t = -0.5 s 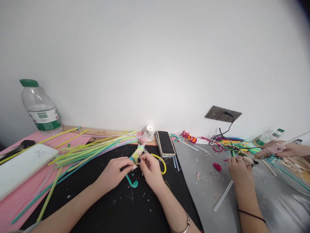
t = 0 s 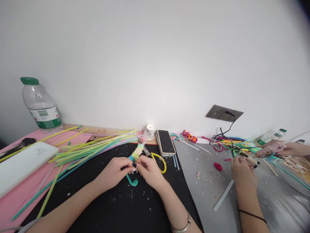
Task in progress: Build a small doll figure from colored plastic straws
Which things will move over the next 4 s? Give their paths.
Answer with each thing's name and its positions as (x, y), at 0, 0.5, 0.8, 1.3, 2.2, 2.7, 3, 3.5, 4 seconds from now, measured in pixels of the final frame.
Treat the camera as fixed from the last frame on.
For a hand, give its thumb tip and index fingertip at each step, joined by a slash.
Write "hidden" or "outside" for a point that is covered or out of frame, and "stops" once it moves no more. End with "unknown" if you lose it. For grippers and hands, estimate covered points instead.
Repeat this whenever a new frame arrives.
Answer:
left hand: (134, 166)/(131, 174) (135, 171)/(131, 178) (136, 167)/(134, 173) (134, 168)/(129, 175) (131, 169)/(130, 175) (132, 167)/(128, 175) (131, 167)/(129, 175) (134, 169)/(128, 174) (133, 163)/(134, 153)
right hand: (136, 165)/(138, 170) (134, 166)/(140, 175) (138, 159)/(140, 171) (134, 166)/(137, 171) (134, 170)/(137, 173) (133, 169)/(137, 172) (133, 168)/(137, 171) (134, 167)/(137, 169) (149, 153)/(150, 159)

